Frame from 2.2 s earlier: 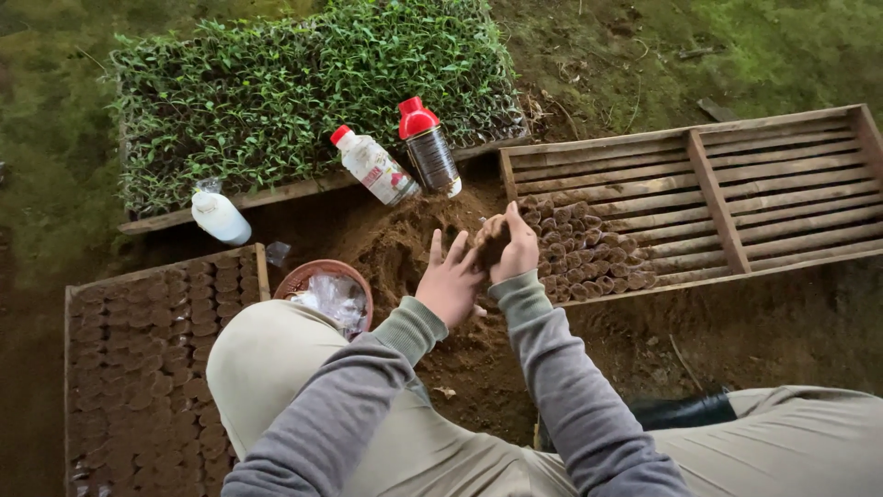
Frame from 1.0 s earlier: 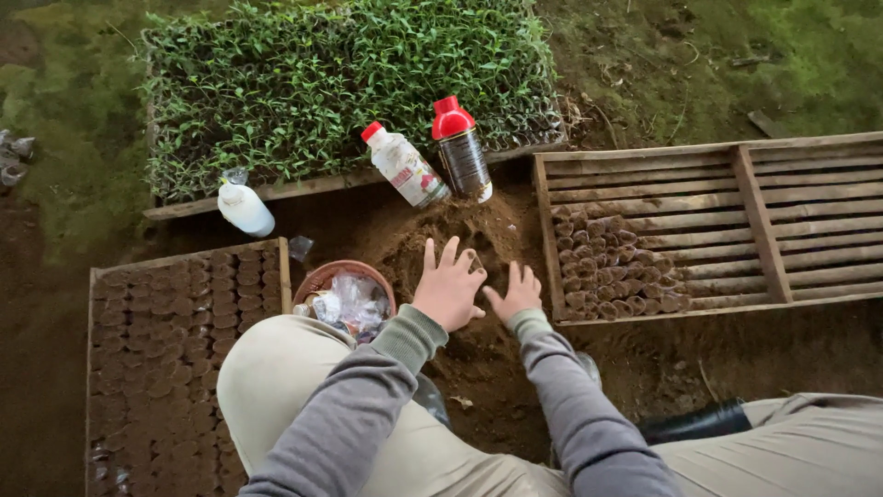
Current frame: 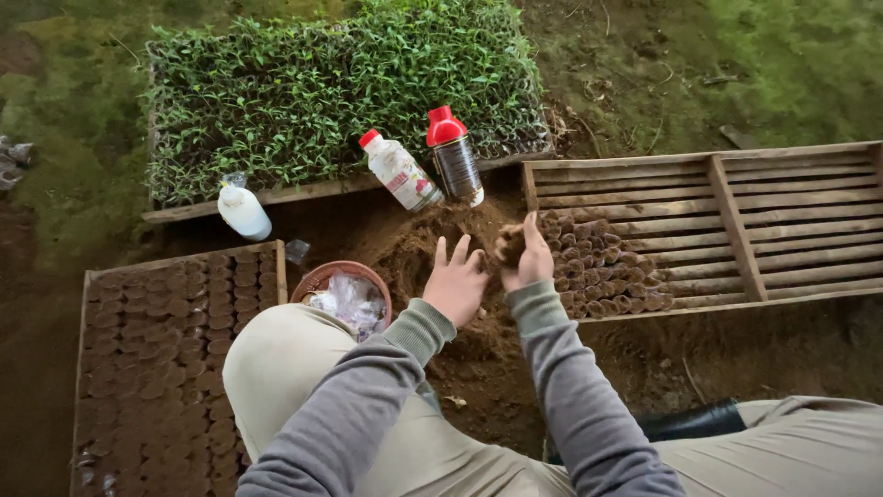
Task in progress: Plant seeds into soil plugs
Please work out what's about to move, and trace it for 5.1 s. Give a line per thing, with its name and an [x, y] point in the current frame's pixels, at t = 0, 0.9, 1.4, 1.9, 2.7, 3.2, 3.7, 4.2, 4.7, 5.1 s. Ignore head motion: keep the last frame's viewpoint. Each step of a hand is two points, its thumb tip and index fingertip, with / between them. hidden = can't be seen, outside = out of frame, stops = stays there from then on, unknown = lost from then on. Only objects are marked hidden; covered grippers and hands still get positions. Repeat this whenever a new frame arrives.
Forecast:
small clear plastic soil plug bag: [481, 261] [492, 262] [504, 272] [499, 265] [487, 268] [473, 267] [479, 275] [481, 278] [480, 278] [475, 275]
left hand: [487, 314]/[485, 274] [486, 302]/[494, 278] [504, 316]/[510, 277] [524, 295]/[486, 242] [517, 281]/[495, 249] [499, 265]/[490, 245] [492, 285]/[498, 261] [493, 290]/[505, 266] [495, 289]/[502, 265] [506, 282]/[503, 266]
right hand: [533, 210]/[513, 235] [503, 255]/[500, 244] [510, 266]/[505, 256] [504, 266]/[500, 252] [490, 275]/[492, 271] [507, 262]/[510, 252] [482, 289]/[485, 284] [482, 288]/[488, 284] [478, 290]/[488, 276] [522, 252]/[518, 241]

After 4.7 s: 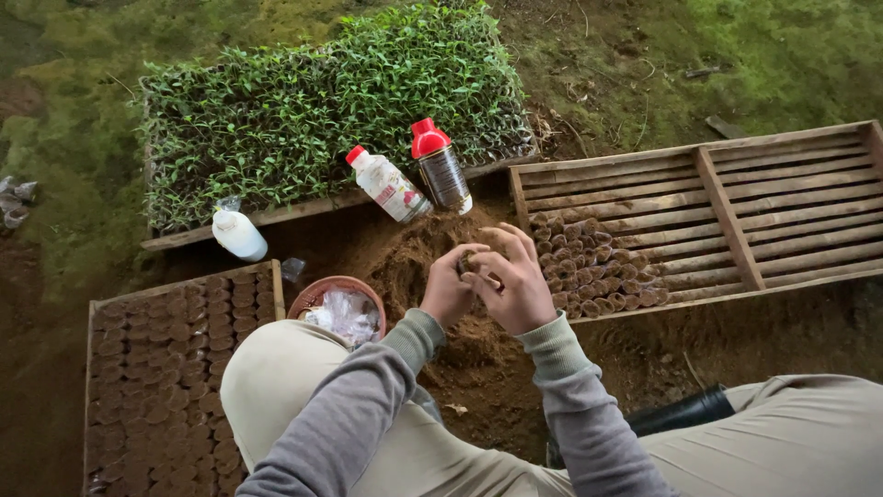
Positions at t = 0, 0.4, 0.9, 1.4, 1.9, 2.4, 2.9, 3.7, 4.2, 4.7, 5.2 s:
small clear plastic soil plug bag: [468, 264] [463, 261] [456, 247] [463, 246] [463, 244] [467, 251] [483, 263] [484, 264] [482, 267] [483, 266] [476, 270]
left hand: [484, 274]/[489, 250] [493, 265]/[490, 251] [481, 245]/[475, 231] [491, 250]/[485, 234] [485, 246]/[479, 231] [493, 254]/[488, 239] [502, 273]/[496, 251] [496, 275]/[500, 266] [496, 271]/[501, 257] [509, 278]/[506, 255] [483, 257]/[499, 250]
right hand: [466, 274]/[474, 260] [509, 237]/[504, 227] [480, 303]/[487, 290] [463, 311]/[463, 290] [470, 279]/[473, 283] [544, 171]/[518, 188] [539, 175]/[514, 218] [543, 183]/[514, 223] [548, 186]/[522, 226] [564, 187]/[542, 231] [589, 218]/[570, 247]

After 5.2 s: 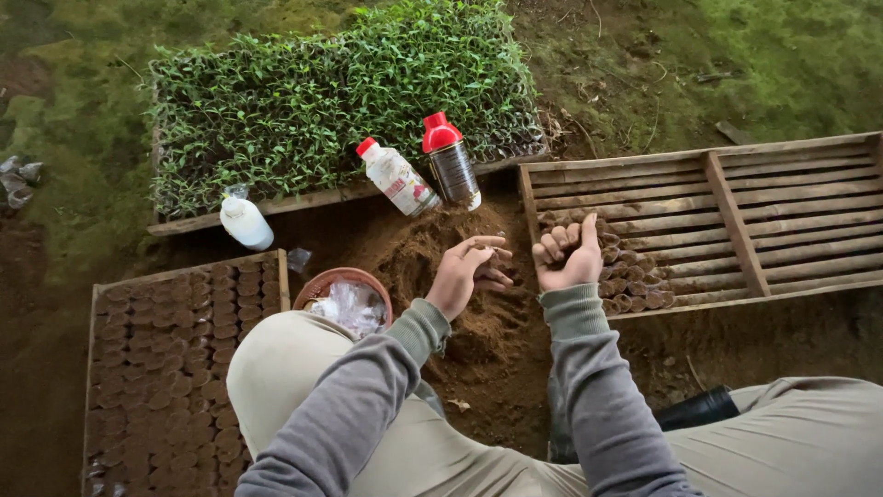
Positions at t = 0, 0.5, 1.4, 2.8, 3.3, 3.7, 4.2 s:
small clear plastic soil plug bag: [481, 262] [483, 259] [476, 259] [488, 274] [510, 277] [603, 270] [620, 257]
left hand: [489, 249]/[505, 243] [478, 233]/[505, 246] [498, 249]/[501, 242] [473, 232]/[520, 263] [497, 233]/[531, 271] [522, 364]/[504, 339] [517, 358]/[500, 333]
right hand: [594, 215]/[575, 242] [559, 185]/[526, 223] [583, 208]/[559, 230] [484, 306]/[485, 278] [515, 299]/[513, 284] [593, 283]/[598, 269] [614, 262]/[619, 263]

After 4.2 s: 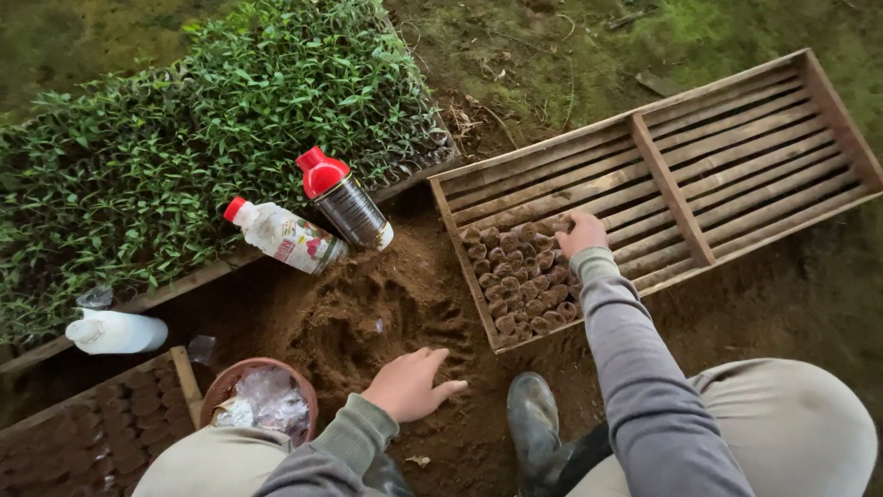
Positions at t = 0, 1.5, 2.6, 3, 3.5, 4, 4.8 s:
left hand: [466, 383]/[448, 351] [395, 294]/[380, 275] [395, 313]/[376, 272] [383, 286]/[386, 281] [398, 302]/[397, 301] [392, 312]/[386, 303] [388, 307]/[380, 308]
right hand: [557, 233]/[563, 232] [456, 276]/[452, 269] [412, 289]/[400, 268] [417, 289]/[399, 269] [405, 291]/[402, 286] [399, 299]/[397, 300] [390, 298]/[393, 287]

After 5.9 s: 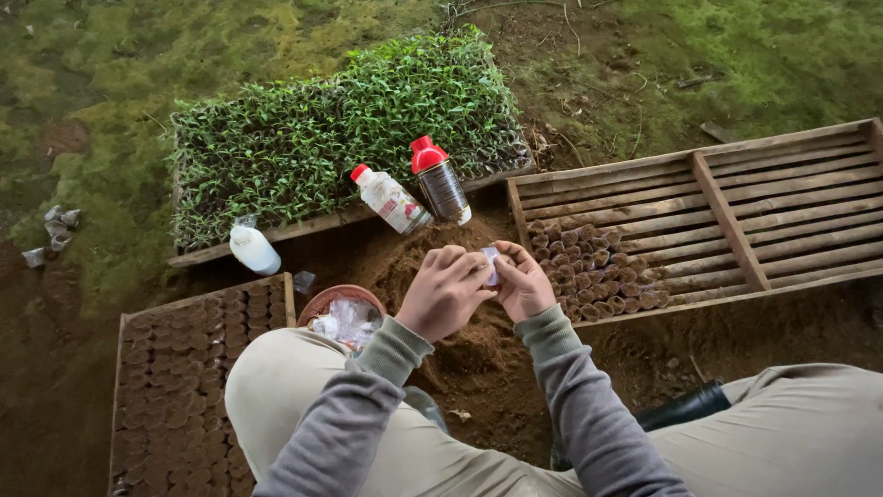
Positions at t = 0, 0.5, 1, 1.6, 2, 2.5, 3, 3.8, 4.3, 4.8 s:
small clear plastic soil plug bag: [488, 265] [484, 269] [459, 257] [479, 272] [478, 272] [453, 267] [451, 271] [459, 274] [466, 275] [468, 275]
left hand: [493, 291]/[491, 272] [488, 304]/[480, 283] [472, 293]/[459, 270] [483, 317]/[476, 285] [482, 315]/[475, 281] [469, 315]/[455, 280] [469, 318]/[453, 281] [470, 320]/[464, 285] [476, 327]/[473, 287] [478, 325]/[473, 287]
right hand: [499, 260]/[499, 246] [496, 259]/[493, 247] [528, 258]/[499, 300] [492, 269]/[489, 263] [488, 272]/[489, 263] [496, 341]/[511, 338] [473, 332]/[481, 314] [467, 306]/[473, 302] [504, 218]/[485, 239] [498, 218]/[482, 247]

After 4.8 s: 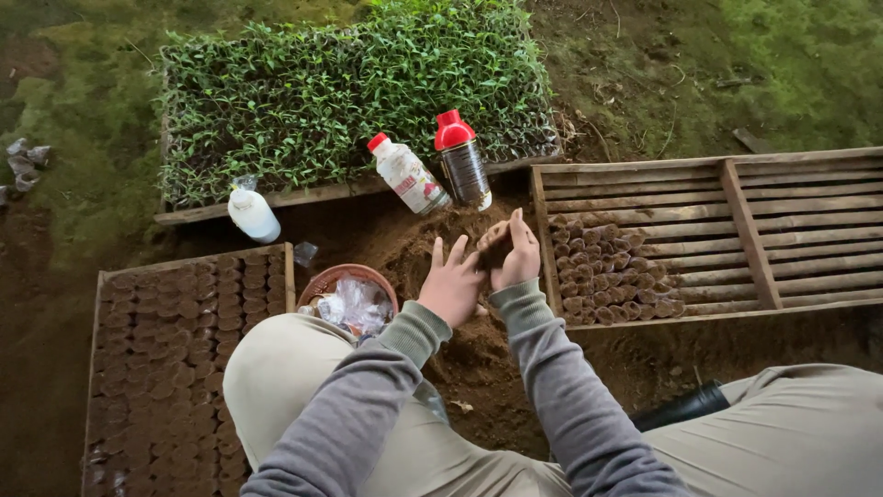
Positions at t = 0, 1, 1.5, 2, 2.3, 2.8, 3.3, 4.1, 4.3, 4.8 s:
small clear plastic soil plug bag: [479, 262] [486, 260] [496, 266] [508, 267] [505, 263] [482, 261] [459, 246] [470, 249] stops
left hand: [485, 315]/[483, 275] [483, 298]/[488, 275] [498, 305]/[496, 280] [513, 293]/[512, 278] [534, 300]/[505, 224] [506, 254]/[494, 244] [481, 235]/[476, 229] [495, 242]/[491, 226] [496, 241]/[490, 225] [491, 244]/[486, 230]
right hand: [520, 207]/[500, 237] [492, 261]/[489, 248] [501, 266]/[501, 255] [508, 271]/[511, 256] [508, 267]/[510, 252] [488, 266]/[493, 261] [516, 273]/[518, 266] [468, 306]/[487, 277] [457, 341]/[477, 309] [483, 340]/[480, 322]

